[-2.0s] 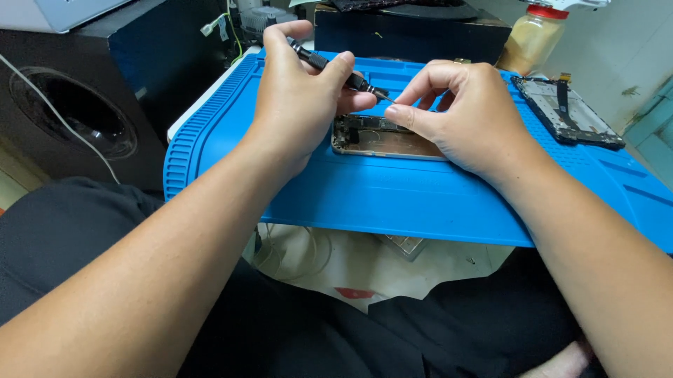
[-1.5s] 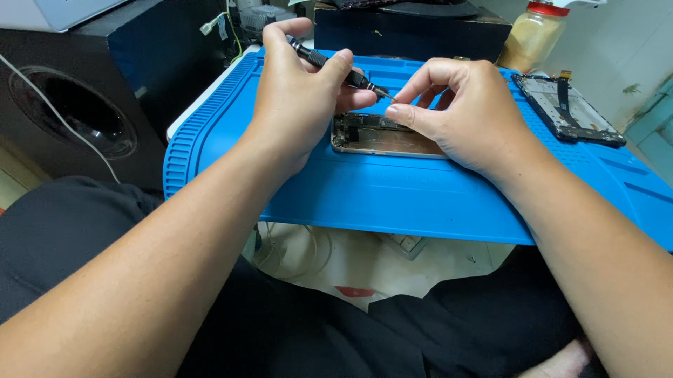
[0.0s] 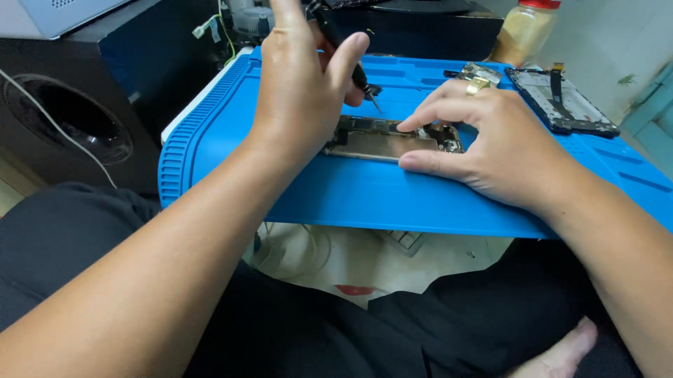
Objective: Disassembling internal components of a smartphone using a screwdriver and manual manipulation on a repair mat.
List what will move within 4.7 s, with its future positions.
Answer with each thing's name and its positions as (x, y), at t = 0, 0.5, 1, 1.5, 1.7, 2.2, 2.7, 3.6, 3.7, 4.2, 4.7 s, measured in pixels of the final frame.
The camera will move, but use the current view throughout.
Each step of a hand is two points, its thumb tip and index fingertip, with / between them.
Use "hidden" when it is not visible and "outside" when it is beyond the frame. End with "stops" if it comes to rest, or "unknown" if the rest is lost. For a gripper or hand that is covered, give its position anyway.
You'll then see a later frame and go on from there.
black precision screwdriver: (343, 55) (361, 59) (382, 62) (392, 65) (394, 56) (396, 59) (393, 59) (280, 39) (284, 51) (265, 43) (261, 37)
opened smartphone chassis: (391, 141) (393, 148) (392, 148) (388, 147) (389, 149) (390, 150) (391, 148) (397, 137) (399, 134) (405, 131) (405, 133)
left hand: (363, 37)/(331, 16) (385, 47)/(362, 16) (403, 57)/(377, 39) (402, 30)/(407, 6) (406, 24)/outside (407, 57)/outside (398, 66)/outside (287, 19)/outside (293, 36)/outside (270, 24)/outside (260, 20)/outside
right hand: (403, 159)/(398, 132) (404, 172)/(399, 138) (405, 170)/(399, 138) (404, 169)/(398, 136) (405, 169)/(399, 136) (403, 172)/(400, 136) (403, 169)/(398, 138) (414, 154)/(402, 125) (418, 152)/(404, 116) (386, 151)/(380, 116) (381, 139)/(388, 111)

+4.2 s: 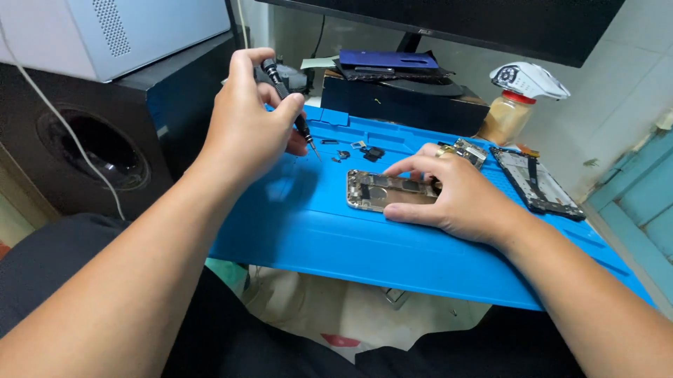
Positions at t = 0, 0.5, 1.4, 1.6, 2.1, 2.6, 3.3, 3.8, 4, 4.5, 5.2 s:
black precision screwdriver: (291, 108) (289, 105) (284, 111) (283, 110) (262, 113) (263, 114) (282, 131) (277, 126) (287, 142) (296, 160) (294, 158)
tiny dark metal bracket: (343, 154) (343, 154) (343, 154) (343, 154) (343, 154) (343, 154) (343, 154) (340, 154) (338, 152) (344, 154) (351, 174)
left hand: (299, 95)/(274, 52) (293, 93)/(259, 46) (288, 95)/(259, 56) (288, 96)/(260, 55) (273, 86)/(259, 60) (274, 87)/(258, 62) (294, 107)/(290, 78) (290, 103)/(287, 76) (303, 120)/(306, 96) (314, 142)/(319, 126) (308, 138)/(314, 122)
right hand: (387, 212)/(382, 179) (383, 202)/(390, 176) (385, 212)/(387, 168) (388, 209)/(386, 171) (386, 207)/(362, 190) (387, 207)/(357, 198) (380, 191)/(365, 160) (343, 156)/(337, 156) (340, 160)/(335, 151) (343, 148)/(344, 147) (355, 179)/(359, 184)

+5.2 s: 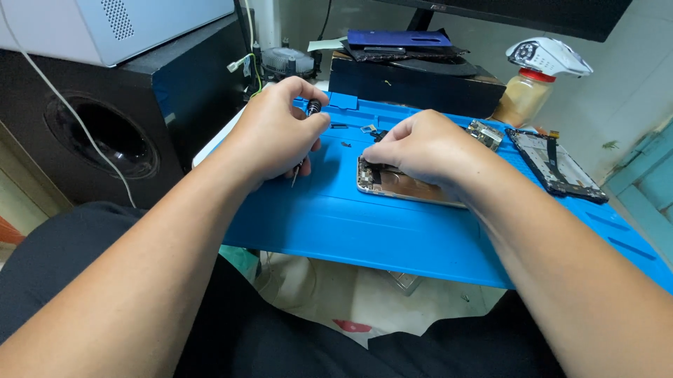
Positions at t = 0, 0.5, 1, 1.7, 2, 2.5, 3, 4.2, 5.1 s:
black precision screwdriver: (304, 142) (304, 142) (305, 143) (306, 144) (309, 145) (324, 146) (348, 144) (266, 104) (266, 107)
left hand: (318, 120)/(325, 104) (319, 119)/(325, 103) (320, 122)/(326, 105) (325, 121)/(332, 107) (329, 125)/(337, 109) (355, 144)/(359, 152) (364, 148)/(360, 152) (291, 58)/(317, 73) (286, 63)/(315, 79)
right hand: (367, 162)/(371, 167) (379, 149)/(371, 144) (373, 159)/(367, 165) (362, 173)/(364, 171) (361, 181)/(363, 165) (363, 184)/(374, 158) (364, 187)/(380, 166) (363, 182)/(363, 167) (358, 158)/(362, 164)

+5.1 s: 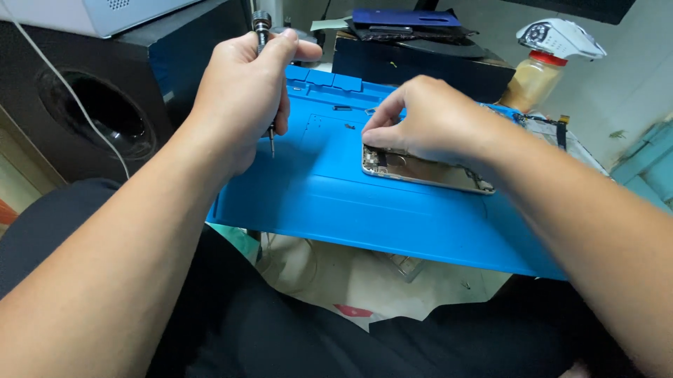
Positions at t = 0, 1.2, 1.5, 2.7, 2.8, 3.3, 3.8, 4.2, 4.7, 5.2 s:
black precision screwdriver: (267, 82) (272, 87) (274, 89) (322, 86) (330, 89) (288, 73) (332, 85) (300, 71) (348, 68) (406, 101)
tiny dark metal bracket: (365, 141) (363, 145) (363, 144) (390, 121) (391, 121) (391, 104) (396, 113) (377, 131) hidden hidden
left hand: (289, 34)/(319, 53) (296, 44)/(323, 66) (299, 45)/(325, 67) (342, 79)/(337, 81) (350, 88)/(346, 84) (299, 54)/(291, 61) (349, 78)/(342, 74) (314, 61)/(298, 45) (369, 77)/(365, 66) (425, 110)/(424, 105)
right hand: (362, 139)/(366, 145) (362, 151)/(370, 151) (361, 153)/(367, 151) (390, 115)/(394, 142) (391, 114)/(395, 143) (391, 105)/(393, 118) (392, 115)/(398, 121) (377, 135)/(383, 140) (494, 119)/(494, 120) (492, 125)/(494, 125)

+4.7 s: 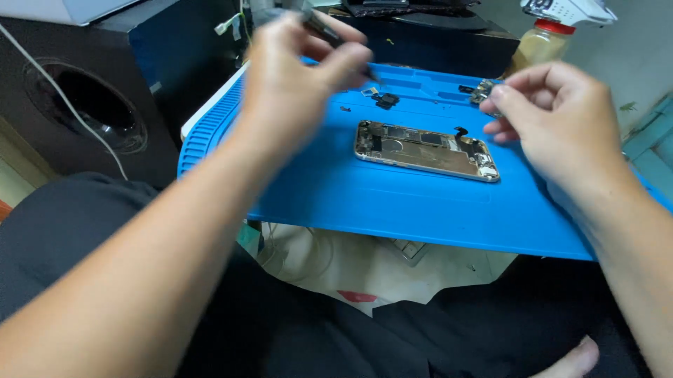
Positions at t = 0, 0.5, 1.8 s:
black precision screwdriver: (339, 44) (401, 76) (360, 70)
left hand: (361, 52)/(357, 40) (421, 85)/(420, 79) (369, 72)/(370, 67)
right hand: (496, 93)/(496, 93) (494, 99)/(496, 99) (391, 104)/(394, 108)

